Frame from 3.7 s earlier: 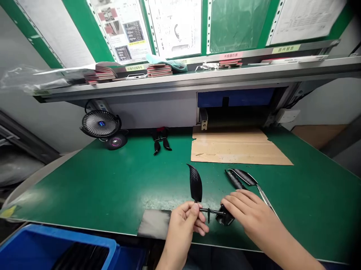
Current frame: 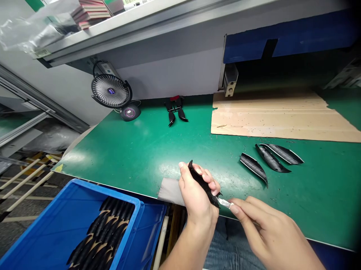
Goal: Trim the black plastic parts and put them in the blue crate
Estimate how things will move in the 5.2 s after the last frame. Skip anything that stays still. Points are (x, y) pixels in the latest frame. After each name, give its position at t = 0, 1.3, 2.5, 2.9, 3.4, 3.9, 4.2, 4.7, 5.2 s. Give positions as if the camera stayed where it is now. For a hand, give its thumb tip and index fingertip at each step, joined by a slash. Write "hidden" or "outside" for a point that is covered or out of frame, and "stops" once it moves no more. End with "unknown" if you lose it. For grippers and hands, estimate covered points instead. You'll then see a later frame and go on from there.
curved black plastic part: (204, 185) (212, 171) (210, 155) stops
curved black plastic part: (254, 168) (254, 165) (206, 183) (206, 187) (207, 184) (209, 182) (190, 156) (200, 153) (200, 153)
curved black plastic part: (272, 159) (272, 159) (272, 159) (272, 159) (272, 159) (272, 159) (272, 159) (261, 151) (232, 182)
white-handled trimming knife: (232, 207) (269, 187) (235, 208) (232, 208) (232, 203) (257, 199) (268, 189) (261, 151) (272, 206)
left hand: (183, 162)/(199, 174) (201, 152)/(206, 155) (188, 152)/(197, 162) (187, 153)/(198, 166) (189, 154)/(200, 168) (192, 154)/(198, 163) (195, 136)/(195, 147) (214, 139)/(211, 137) (220, 157)/(213, 168)
right hand: (238, 213)/(231, 212) (261, 190)/(264, 182) (243, 219)/(228, 203) (239, 216)/(237, 226) (238, 210)/(229, 206) (234, 195)/(234, 186) (254, 188)/(252, 183) (264, 154)/(257, 152) (250, 196)/(246, 189)

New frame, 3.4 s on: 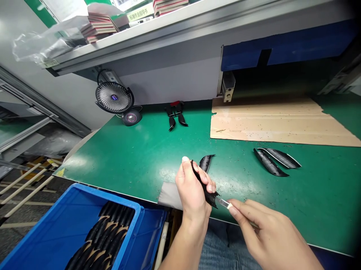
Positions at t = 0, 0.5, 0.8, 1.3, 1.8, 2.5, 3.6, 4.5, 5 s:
curved black plastic part: (205, 187) (207, 186) (190, 160) (196, 156) stops
curved black plastic part: (270, 164) (270, 164) (270, 164) (258, 155) (229, 186) (210, 191) (210, 188) (219, 187) (268, 172)
white-handled trimming knife: (230, 206) (253, 202) (265, 193) (259, 155) (268, 209) (234, 211) (253, 212) (265, 207) (325, 170)
left hand: (188, 159)/(198, 172) (191, 159)/(197, 167) (194, 141)/(194, 152) (212, 144)/(210, 142) (217, 161)/(211, 172) (183, 166)/(187, 187) (184, 165)/(187, 187) (198, 158)/(199, 177) (236, 169)/(226, 165)
right hand: (236, 214)/(227, 210) (231, 198)/(232, 190) (251, 192)/(250, 187) (260, 158)/(255, 156) (247, 200)/(243, 193) (238, 222)/(228, 203) (251, 218)/(252, 204) (239, 197)/(235, 194) (299, 163)/(306, 166)

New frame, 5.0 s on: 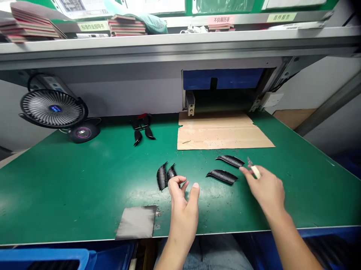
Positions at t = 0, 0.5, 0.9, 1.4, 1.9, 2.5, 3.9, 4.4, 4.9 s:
curved black plastic part: (171, 173) (171, 173) (171, 173) (171, 173) (171, 173) (171, 173) (171, 173) (162, 190) outside
curved black plastic part: (162, 177) (162, 177) (162, 177) (162, 177) (162, 177) (162, 177) (158, 177) (158, 180) (160, 186)
curved black plastic part: (231, 160) (179, 193) (172, 205) (173, 210) (172, 205) (184, 205) (219, 190) stops
white-handled trimming knife: (255, 170) (212, 207) (192, 220) (192, 219) (195, 214) (205, 208) hidden (239, 189) hidden
left hand: (192, 184)/(185, 181) (163, 167)/(165, 178) (142, 186)/(144, 211) (144, 191)/(145, 217) (145, 186)/(145, 209) (161, 180)/(161, 193) (165, 197)/(158, 181) (170, 197)/(172, 194) outside
right hand: (240, 168)/(246, 169) (203, 212)/(200, 201) (195, 231)/(186, 212) (194, 229)/(184, 216) (202, 225)/(195, 209) (194, 215)/(196, 203) unknown

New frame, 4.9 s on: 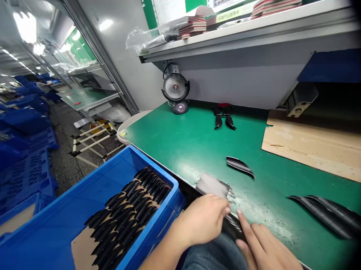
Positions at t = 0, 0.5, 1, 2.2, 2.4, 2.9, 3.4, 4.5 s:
curved black plastic part: (233, 224) (219, 207) (203, 186) (213, 187) (214, 200) (211, 185) (208, 176) (259, 187)
left hand: (226, 210)/(230, 217) (191, 161)/(192, 158) (187, 159)/(188, 159) (187, 159)/(187, 159) (187, 158)/(187, 159) (187, 158)/(187, 158) (186, 158)/(187, 159) (240, 162)/(247, 162)
right hand: (239, 244)/(240, 216) (223, 207)/(227, 192) (220, 199)/(213, 185) (222, 203)/(227, 192) (220, 204)/(221, 188) (222, 197)/(221, 186) (223, 196)/(223, 185) (271, 199)/(266, 188)

